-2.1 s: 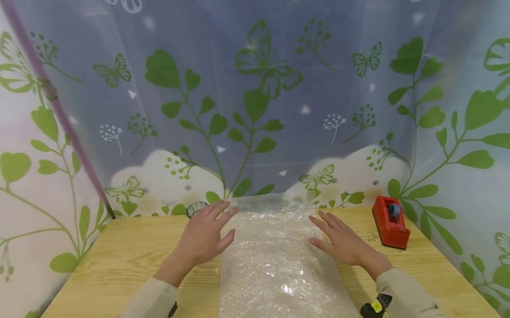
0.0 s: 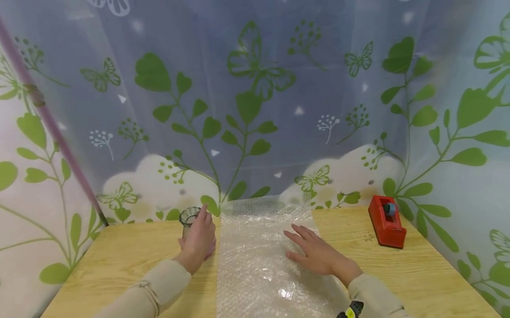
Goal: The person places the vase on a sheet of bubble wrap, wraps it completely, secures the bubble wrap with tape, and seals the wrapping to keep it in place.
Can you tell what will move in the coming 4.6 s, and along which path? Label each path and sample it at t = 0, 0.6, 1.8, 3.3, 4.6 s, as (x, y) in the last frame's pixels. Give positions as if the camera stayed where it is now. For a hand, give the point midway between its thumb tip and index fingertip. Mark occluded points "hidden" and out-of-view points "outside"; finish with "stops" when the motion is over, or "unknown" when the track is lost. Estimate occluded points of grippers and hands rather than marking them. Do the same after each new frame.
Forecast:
pink and blue glass vase: (196, 233) (196, 233) (197, 236) (215, 231) (259, 240)
left hand: (197, 228) (196, 230) (199, 237) (218, 232) (248, 235)
right hand: (284, 237) (289, 241) (290, 241) (297, 240) (295, 232)

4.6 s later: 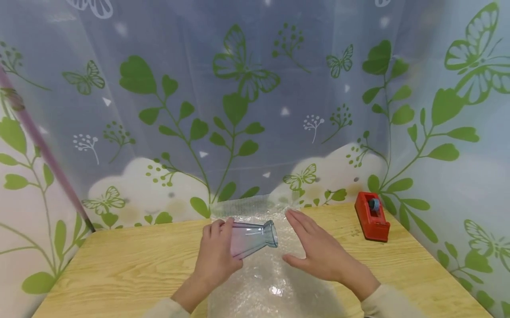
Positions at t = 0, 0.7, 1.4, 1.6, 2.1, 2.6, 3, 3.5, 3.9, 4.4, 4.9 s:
pink and blue glass vase: (249, 238) (258, 247) (262, 251) (263, 251) (264, 253) (269, 255) (269, 255) (271, 255) stops
left hand: (237, 234) (248, 240) (254, 243) (256, 243) (248, 248) (254, 249) stops
right hand: (283, 230) (275, 237) (285, 248) (286, 247) (289, 249) (292, 248) (290, 247) (291, 247) (286, 248) (283, 246) (271, 249)

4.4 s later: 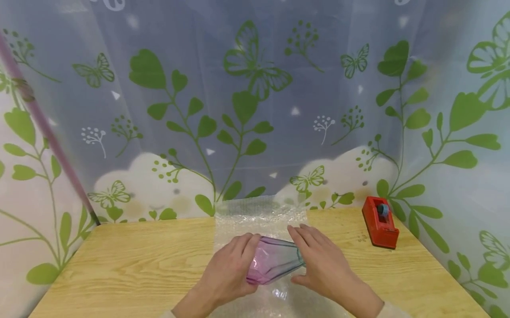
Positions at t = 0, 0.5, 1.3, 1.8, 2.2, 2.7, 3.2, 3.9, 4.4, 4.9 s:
pink and blue glass vase: (276, 260) (277, 261) (281, 260) (282, 267) (281, 281) (281, 287) (281, 292) stops
left hand: (258, 253) (260, 254) (266, 253) (267, 262) (267, 278) (270, 286) (270, 288) (269, 291) (273, 288) (270, 282)
right hand: (288, 249) (277, 252) (276, 255) (276, 263) (275, 276) (270, 283) (271, 288) (272, 288) stops

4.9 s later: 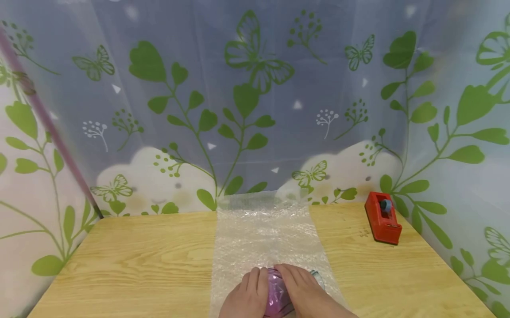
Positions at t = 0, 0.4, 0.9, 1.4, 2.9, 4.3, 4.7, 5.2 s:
left hand: (271, 277) (267, 281) (272, 275) (274, 276) (263, 268) unknown

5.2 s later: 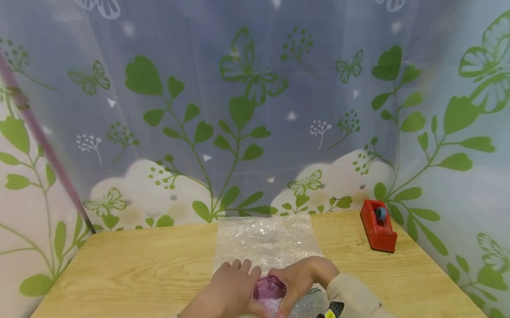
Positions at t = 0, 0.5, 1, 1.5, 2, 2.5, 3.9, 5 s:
left hand: (263, 289) (274, 281) (268, 279) (268, 286) (264, 290) (264, 289) (268, 296) (261, 285)
right hand: (272, 293) (271, 293) (268, 294) (271, 295) (266, 277) (265, 291) (263, 289) (264, 296)

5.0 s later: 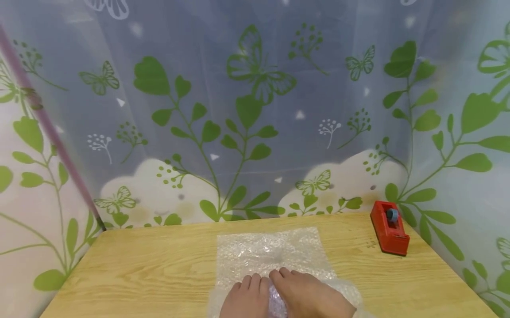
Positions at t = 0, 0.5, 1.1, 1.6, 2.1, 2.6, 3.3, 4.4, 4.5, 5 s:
left hand: (268, 285) (268, 283) (263, 291) (268, 299) (271, 296) (270, 297) (273, 301) (271, 290) (270, 295) (267, 288)
right hand: (271, 297) (273, 301) (272, 306) (274, 309) (277, 287) (279, 297) (271, 292) (269, 292) stops

